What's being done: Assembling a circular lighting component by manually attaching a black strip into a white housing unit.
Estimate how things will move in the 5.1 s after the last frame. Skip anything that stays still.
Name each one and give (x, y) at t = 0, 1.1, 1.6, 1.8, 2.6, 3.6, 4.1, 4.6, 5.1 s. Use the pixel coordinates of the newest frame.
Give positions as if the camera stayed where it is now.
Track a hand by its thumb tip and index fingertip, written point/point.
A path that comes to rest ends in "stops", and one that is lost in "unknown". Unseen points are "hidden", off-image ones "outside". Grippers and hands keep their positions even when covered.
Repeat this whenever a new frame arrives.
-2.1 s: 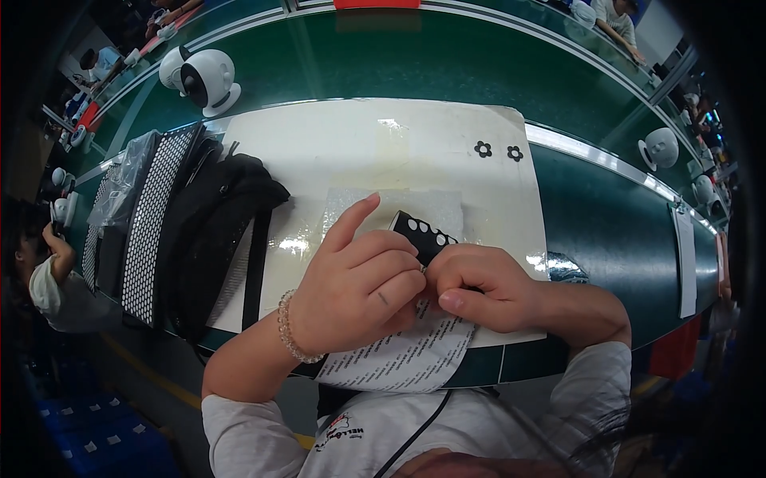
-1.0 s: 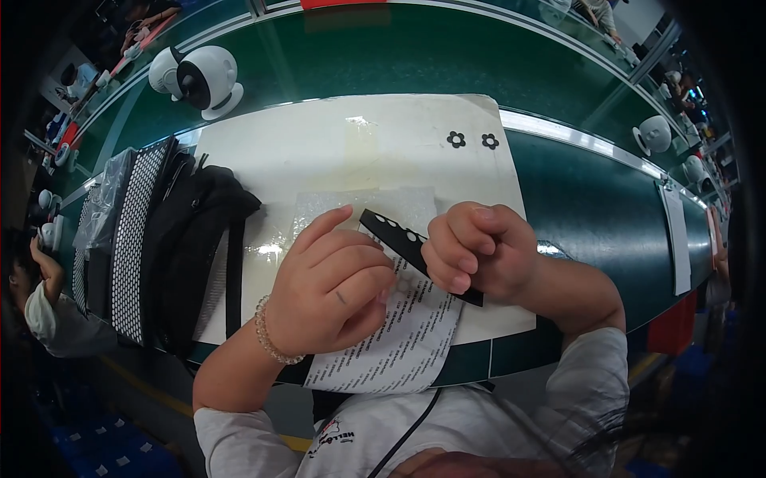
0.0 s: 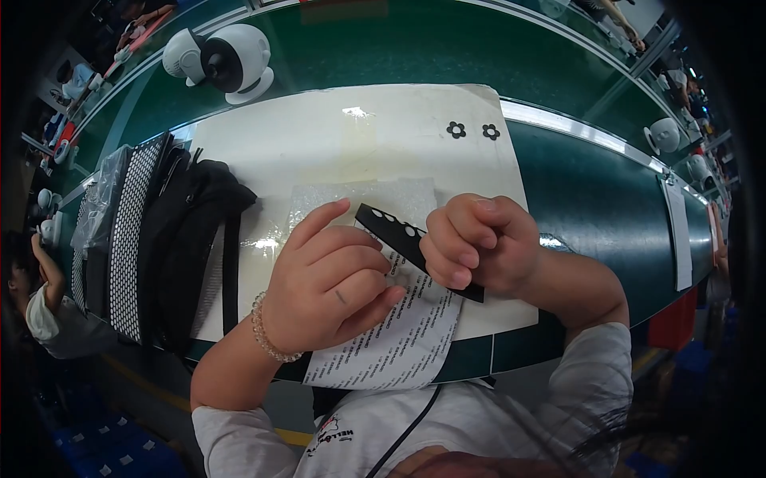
black adhesive pad sheet with white printed backing: (401, 305) (401, 305) (401, 305) (401, 305) (401, 305) (401, 305) (399, 307) (399, 308) (395, 325)
white round fan housing with ring base: (186, 56) (186, 56) (186, 56) (186, 56) (186, 56) (186, 56) (186, 56) (186, 56) (353, 2)
left hand: (393, 286)/(376, 286) (393, 289)/(389, 284) (407, 307)/(443, 293) (407, 308)/(445, 293) unknown

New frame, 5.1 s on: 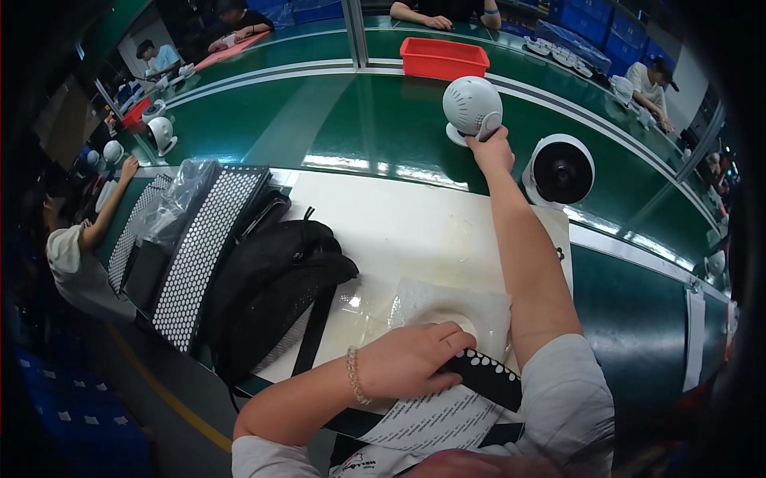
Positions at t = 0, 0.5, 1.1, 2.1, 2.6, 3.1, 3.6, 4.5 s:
black adhesive pad sheet with white printed backing: (452, 400) (450, 404) (414, 440) (438, 429) (433, 430) (426, 426) (429, 427) (453, 435)
white round fan housing with ring base: (473, 111) (498, 220) (430, 418) (461, 361) stops
small black round pad: hidden hidden hidden hidden (493, 398) (500, 412) (507, 426) hidden
left hand: (455, 379)/(469, 348) (458, 390)/(476, 362) (403, 445)/(403, 426) (416, 433)/(388, 425) (402, 432)/(372, 422) (395, 424)/(371, 412) (400, 420)/(380, 420) (453, 427)/(436, 423)
right hand: (468, 139)/(498, 129) (503, 200)/(508, 155) (412, 373)/(412, 348) (481, 432)/(479, 413) (498, 434)/(499, 427) (484, 432)/(486, 424) (499, 421)/(506, 445) (503, 451)/(509, 474)

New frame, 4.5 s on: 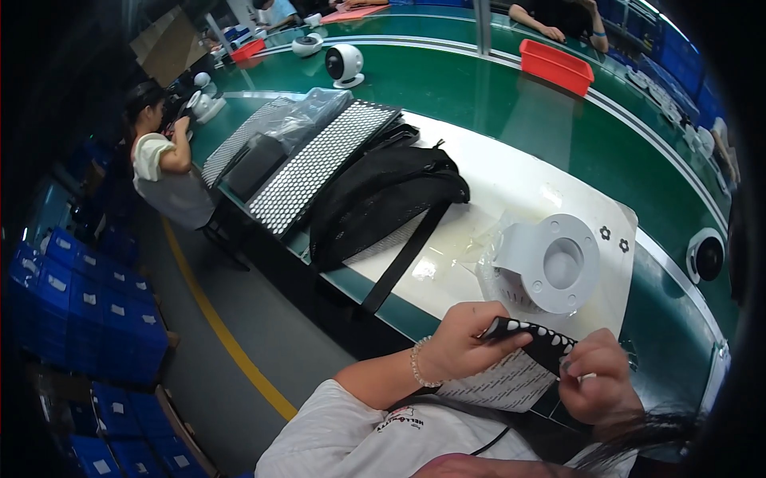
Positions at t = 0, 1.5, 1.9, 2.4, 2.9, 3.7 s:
white round fan housing with ring base: (548, 264) (541, 269) (540, 270) (534, 269) (532, 264) (540, 268)
small black round pad: hidden (576, 218) (578, 230) (541, 240) stops
small black round pad: hidden (602, 203) (599, 205) (592, 211) (527, 298) (522, 299)
right hand: (562, 373)/(573, 381) (591, 256)/(598, 199) (583, 262)/(591, 211) (560, 247)/(554, 227) (544, 299)/(542, 291) (530, 342)/(534, 322)

